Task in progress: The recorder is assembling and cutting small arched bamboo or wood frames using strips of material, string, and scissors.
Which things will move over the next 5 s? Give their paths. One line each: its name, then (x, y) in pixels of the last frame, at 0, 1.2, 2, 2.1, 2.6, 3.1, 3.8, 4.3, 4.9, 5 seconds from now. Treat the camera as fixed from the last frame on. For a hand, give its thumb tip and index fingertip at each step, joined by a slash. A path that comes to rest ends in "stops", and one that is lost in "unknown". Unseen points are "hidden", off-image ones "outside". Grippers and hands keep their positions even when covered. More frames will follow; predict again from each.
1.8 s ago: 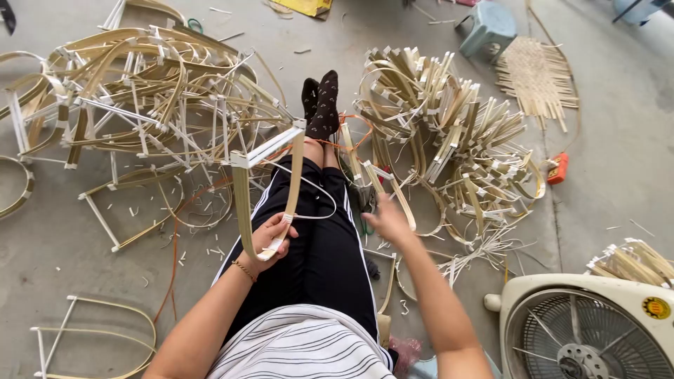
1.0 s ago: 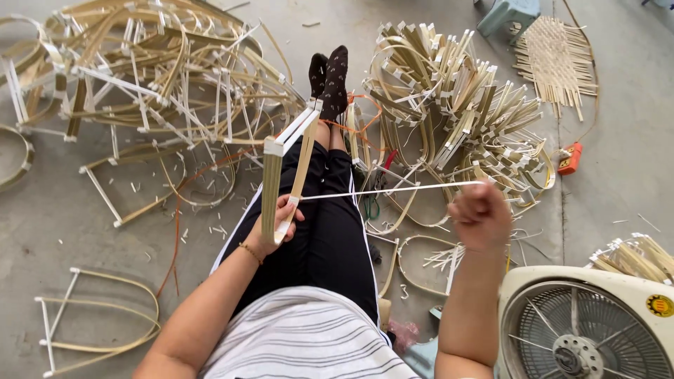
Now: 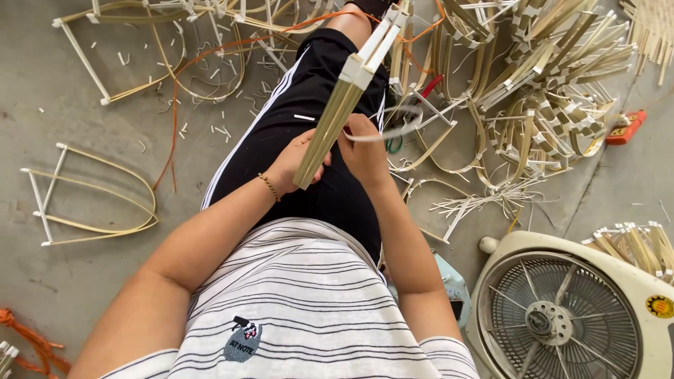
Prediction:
arched bamboo frame with white crossbars: (341, 103) (349, 110) (348, 110) (346, 107) (349, 103) (327, 95) (303, 108) (344, 91) (303, 80) (302, 87)
thin white binding strip: (400, 126) (382, 91) (382, 101) (382, 92) (393, 104) (331, 217) (283, 195) (366, 171) (408, 167) (406, 156)
left hand: (324, 138)/(333, 136) (322, 130)/(337, 137) (321, 131)/(335, 136) (323, 132)/(335, 136) (318, 128)/(331, 131) (320, 133)/(326, 140) (323, 134)/(331, 134) (377, 136)/(375, 147) (351, 125)/(354, 126) (355, 128)/(358, 129)
right hand: (337, 128)/(339, 122) (335, 139)/(334, 129) (333, 141)/(331, 127) (341, 128)/(341, 118) (324, 148)/(327, 137) (379, 188)/(372, 188) (337, 206)/(337, 212) (376, 210)/(376, 220) (394, 156)/(403, 137) (396, 159)/(402, 137)

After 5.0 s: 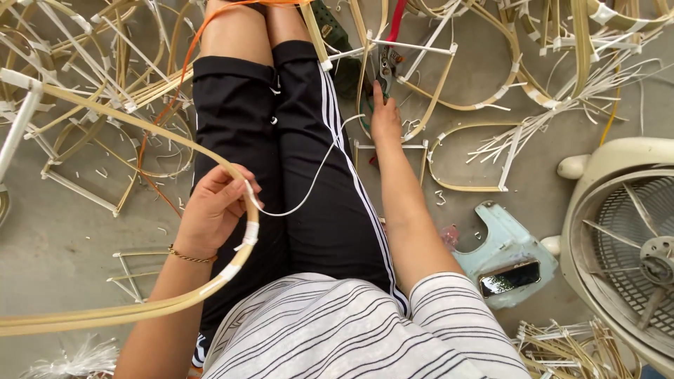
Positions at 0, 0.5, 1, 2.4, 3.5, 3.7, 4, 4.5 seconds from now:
arched bamboo frame with white crossbars: (126, 200) (109, 195) (114, 190) (224, 226) (280, 221) (306, 203) (323, 210) (312, 190)
thin white binding strip: (313, 187) (313, 170) (308, 182) (252, 54) stops
green-handled scissors: (370, 97) (370, 198) (280, 254) (265, 322) (334, 234) (335, 234) (345, 230) (354, 219)
left hand: (240, 181)/(247, 175) (231, 166)/(240, 162) (216, 194)/(228, 193) (180, 203)/(179, 191) (205, 284)/(195, 258) (185, 290)/(201, 257) (285, 269)/(307, 240) (260, 235)/(264, 196)
right hand: (382, 113)/(377, 82) (354, 197)/(366, 163) (280, 254)/(282, 221) (259, 303)/(269, 271) (336, 218)/(335, 189) (338, 216)/(338, 188) (348, 208)/(352, 181) (346, 209)/(354, 186)

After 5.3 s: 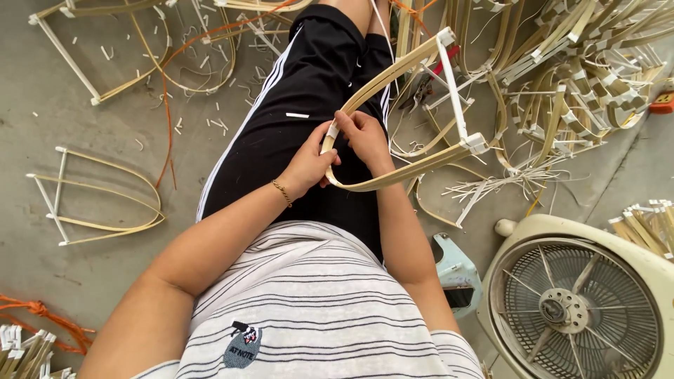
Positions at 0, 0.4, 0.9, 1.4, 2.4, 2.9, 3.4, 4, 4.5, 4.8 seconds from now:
arched bamboo frame with white crossbars: (402, 121) (404, 127) (406, 137) (404, 131) (376, 141) (361, 144) (322, 101) (352, 114) (328, 108) outside
green-handled scissors: hidden hidden hidden hidden (389, 188) (396, 189) (404, 190) (376, 179) (401, 206) (401, 206)
left hand: (335, 152)/(335, 122) (337, 152)/(336, 120) (339, 152)/(341, 129) (339, 151)/(340, 128) (329, 154)/(331, 124) (347, 164)/(353, 149) (334, 131)/(350, 136) (339, 161)/(344, 152) (335, 183)/(353, 179) (246, 66)/(243, 66)
right hand: (338, 113)/(341, 132) (344, 107)/(342, 121) (347, 118)/(346, 125) (356, 121)/(354, 120) (401, 155)/(401, 153) (375, 188)/(374, 190) (399, 190)/(416, 168) (367, 184)/(376, 158) (401, 149)/(400, 123) (403, 119)/(399, 105)

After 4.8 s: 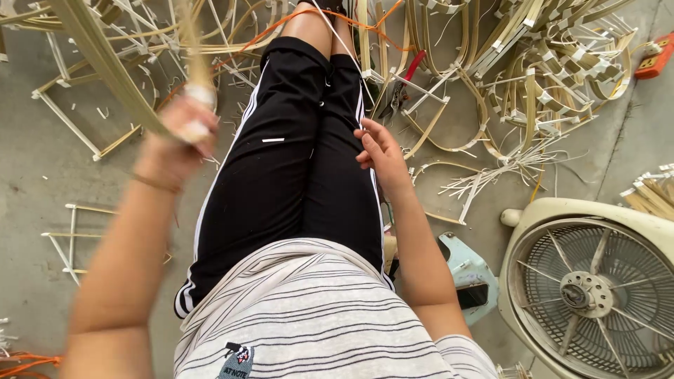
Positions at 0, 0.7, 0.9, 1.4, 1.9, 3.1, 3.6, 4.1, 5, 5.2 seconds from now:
arched bamboo frame with white crossbars: (147, 58) (81, 125) stops
arched bamboo frame with white crossbars: (371, 40) (383, 33) (419, 30) (330, 147) (374, 136) (556, 223) (367, 171) (311, 201) (345, 199) (350, 203)
orange plastic string: (269, 29) (269, 29) (272, 5) (276, 109) (209, 197) hidden (95, 196) stops
left hand: (205, 112)/(203, 112) (300, 169)/(299, 141) (298, 167)/(297, 139) (233, 116)/(261, 114) (285, 157)/(285, 129) unknown
right hand: (366, 136)/(363, 122) (368, 74)/(377, 75) (410, 72)/(407, 66) (407, 206)/(398, 197) (368, 246)/(375, 193) (541, 222)/(538, 214) (321, 228)/(328, 220) (319, 215)/(311, 205) (310, 156)/(309, 173) (301, 144)/(298, 161)

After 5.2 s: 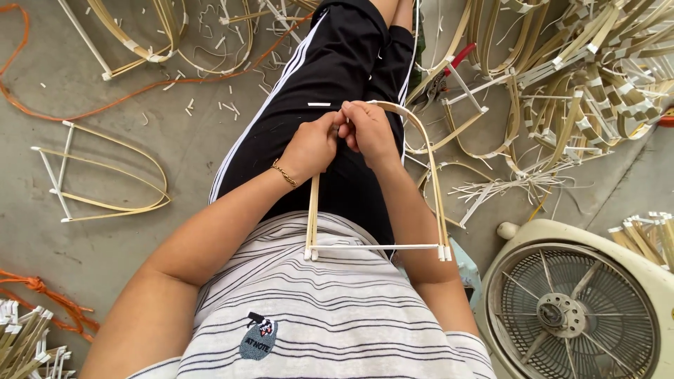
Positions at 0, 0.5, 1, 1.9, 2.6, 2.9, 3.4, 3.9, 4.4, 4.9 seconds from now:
arched bamboo frame with white crossbars: (374, 179) (372, 168) (369, 179) (372, 186) (373, 181) (373, 184) (375, 165) (379, 193) (385, 178) (386, 176)
left hand: (335, 131)/(343, 125) (330, 133)/(343, 108) (335, 140)/(342, 134) (336, 137)/(345, 132) (335, 136)/(346, 126) (338, 132)/(345, 134) (332, 127)/(341, 115) (347, 144)/(349, 139) (345, 127)/(357, 114) (338, 126)/(348, 116)
right hand: (346, 106)/(338, 123) (365, 121)/(365, 132) (358, 120)/(352, 136) (344, 111)/(342, 131) (351, 128)/(356, 133) (347, 115)/(341, 129) (369, 110)/(354, 118) (367, 120)/(360, 121) (359, 125)/(348, 132) (366, 115)/(374, 113)

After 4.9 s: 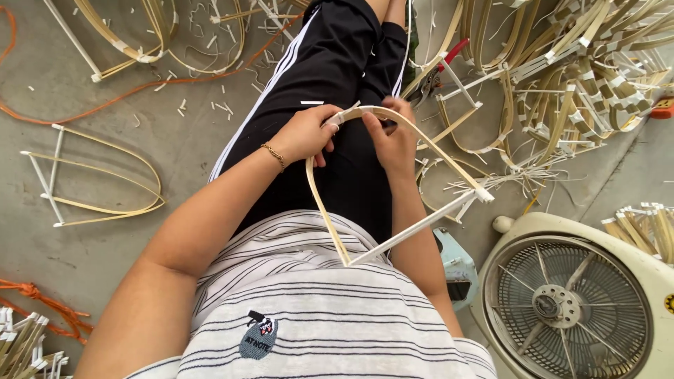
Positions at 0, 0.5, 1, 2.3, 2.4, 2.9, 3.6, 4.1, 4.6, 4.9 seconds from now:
green-handled scissors: hidden hidden hidden (407, 187) (413, 184) (376, 178) (390, 148) (372, 167) (375, 164) (381, 184)
arched bamboo frame with white crossbars: (384, 174) (412, 166) (391, 175) (390, 121) (400, 122) (424, 171) (384, 160) (394, 161) (388, 170) (333, 156)
left hand: (336, 123)/(346, 113) (354, 118)/(361, 113) (336, 134)/(344, 127) (349, 144)/(359, 139) (349, 142)/(358, 135) (348, 156)/(359, 150) (347, 178)/(351, 175) (339, 170)/(345, 168) (340, 172)/(343, 170) (339, 176)/(349, 159)
right hand: (364, 112)/(372, 110) (364, 109)/(356, 120) (347, 123)/(340, 136) (395, 190)/(418, 179) (398, 185)/(422, 172) (359, 186)/(378, 158) (375, 130)/(396, 122) (361, 179)/(381, 156) (367, 177)/(383, 152) (364, 190)/(376, 170)

